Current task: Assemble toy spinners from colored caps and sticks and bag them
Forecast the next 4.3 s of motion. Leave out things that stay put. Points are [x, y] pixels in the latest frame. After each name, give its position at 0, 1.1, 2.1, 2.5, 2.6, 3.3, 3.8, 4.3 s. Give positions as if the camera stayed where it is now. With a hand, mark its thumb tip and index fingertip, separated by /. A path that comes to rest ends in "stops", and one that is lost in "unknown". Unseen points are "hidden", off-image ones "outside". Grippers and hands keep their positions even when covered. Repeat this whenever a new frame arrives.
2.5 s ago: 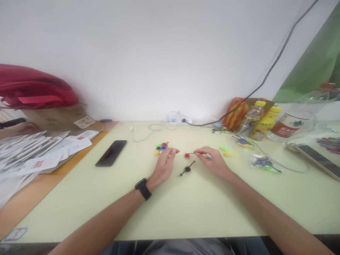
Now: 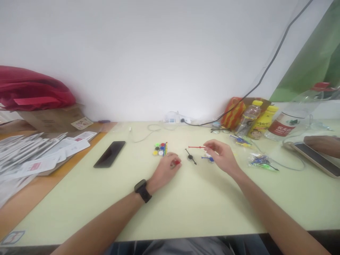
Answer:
red spinner cap: [177, 162] [181, 160] [183, 164] [185, 162] [184, 161] [185, 161] [182, 156] [181, 154]
red spinner stick: [197, 147] [188, 158] [187, 164] [187, 163] [187, 162] [187, 161] [183, 155] [182, 154]
black spinner: [190, 157] [201, 151] stops
left hand: [181, 164]/[182, 164] [188, 167]/[185, 159] [187, 167]/[186, 165] [185, 162]/[185, 158] [184, 162]/[185, 157] [184, 161]/[184, 157] [180, 156]/[182, 153] [179, 154]/[183, 157]
right hand: [206, 149]/[205, 149] [193, 158]/[192, 156] [194, 165]/[190, 167] [196, 158]/[193, 155] [197, 159]/[192, 154] [195, 158]/[197, 162] [204, 147]/[206, 152] [211, 144]/[211, 147]

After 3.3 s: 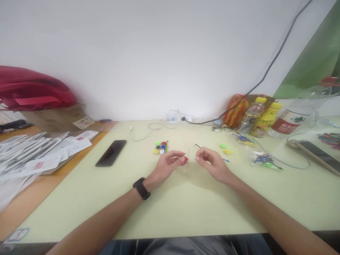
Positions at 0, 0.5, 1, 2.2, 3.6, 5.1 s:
red spinner cap: [186, 159] [183, 154] [181, 153] [182, 154] [178, 152] [185, 157]
red spinner stick: [188, 159] [184, 154] [183, 153] [184, 153] [180, 151] [186, 157]
white spinner cap: [211, 152] [211, 152] [211, 152] hidden [208, 167] [199, 172]
left hand: [185, 160]/[185, 155] [181, 155]/[183, 152] [180, 153]/[184, 156] [181, 154]/[185, 157] [177, 150]/[180, 152] [184, 158]/[185, 155]
right hand: [196, 157]/[198, 161] [205, 146]/[207, 150] [212, 143]/[212, 145] [212, 149]/[209, 150] [198, 172]/[194, 171] [194, 157]/[195, 161]

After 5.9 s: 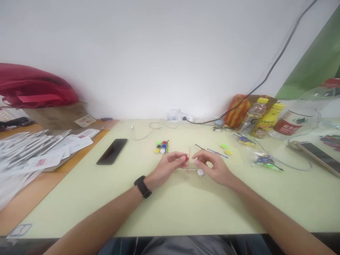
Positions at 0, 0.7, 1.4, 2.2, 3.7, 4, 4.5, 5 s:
red spinner cap: [186, 159] [188, 162] [190, 163] [222, 145] [217, 148] stops
red spinner stick: [189, 159] [191, 162] [191, 167] [218, 144] [218, 148] stops
white spinner cap: [200, 172] [200, 172] [200, 172] [200, 172] [188, 165] stops
white spinner stick: [191, 169] [191, 169] [191, 169] [192, 169] [185, 163] [186, 164] stops
left hand: [186, 159]/[189, 158] [188, 162]/[190, 161] [188, 162]/[190, 159] [191, 173]/[193, 171] [182, 162]/[185, 159] [183, 162]/[184, 161] [188, 163]/[187, 158] [182, 156]/[183, 156]
right hand: [195, 161]/[194, 160] [195, 163]/[200, 164] [195, 164]/[192, 161] [220, 147]/[221, 149] [190, 164]/[191, 163] [188, 166]/[191, 164] [188, 166]/[189, 164] [192, 163]/[192, 162]

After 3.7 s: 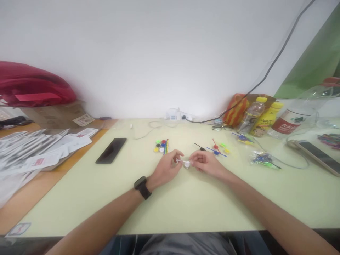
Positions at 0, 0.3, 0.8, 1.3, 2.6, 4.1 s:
left hand: [182, 161]/[184, 158] [182, 161]/[183, 160] [187, 162]/[186, 157] [181, 155]/[182, 155] [174, 149]/[179, 151] [176, 153]/[181, 148]
right hand: [189, 163]/[190, 162] [187, 165]/[190, 163] [187, 165]/[188, 163] [191, 161]/[191, 161] [205, 143]/[209, 155] [224, 143]/[226, 142]

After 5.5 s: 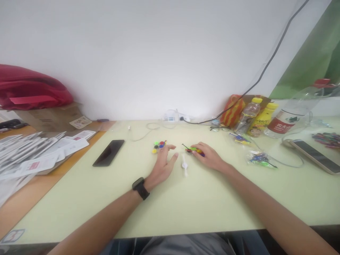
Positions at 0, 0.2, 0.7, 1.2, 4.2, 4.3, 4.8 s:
red spinner cap: [193, 151] [192, 152] [191, 152] [190, 153] [187, 163] stops
red spinner stick: [194, 152] [193, 153] [192, 153] [191, 153] [185, 164] stops
black spinner: [189, 150] [187, 151] [187, 151] [186, 151] [177, 162] stops
blue spinner: [202, 154] [201, 155] [200, 155] [200, 155] [197, 164] stops
green spinner: [194, 148] [192, 149] [191, 149] [191, 150] [183, 159] stops
yellow spinner: [198, 150] [197, 151] [196, 152] [196, 151] [191, 159] stops
clear plastic bag: hidden hidden hidden hidden [210, 131] [205, 135] [182, 129]
right hand: [194, 152]/[190, 149] [193, 153]/[188, 149] [191, 153]/[187, 149] [191, 153]/[187, 149] [204, 113]/[204, 114] [198, 120]/[199, 119] [190, 127]/[189, 119]

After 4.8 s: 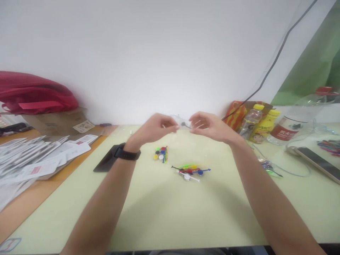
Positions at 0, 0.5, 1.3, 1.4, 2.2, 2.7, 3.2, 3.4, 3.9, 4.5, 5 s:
clear plastic bag: [184, 136] [184, 135] [189, 130] [192, 129] [195, 124] [195, 131] [192, 127] [191, 127] [192, 132] [194, 132] [195, 132]
left hand: [180, 128]/[179, 132] [168, 139]/[166, 140] [184, 138]/[182, 110] [193, 149]/[192, 112] [193, 149]/[191, 116] [184, 145]/[188, 113] [179, 142]/[184, 111] [180, 142]/[186, 111] [187, 144]/[193, 112] [192, 148]/[200, 119] [194, 148]/[198, 117]
right hand: [192, 134]/[191, 126] [203, 134]/[200, 130] [202, 129]/[195, 123] [201, 127]/[195, 121] [203, 122]/[198, 117] [207, 122]/[204, 117] [198, 119]/[202, 126] [200, 118]/[200, 125] [206, 109]/[193, 126] [209, 114]/[190, 125] [210, 111]/[191, 125]

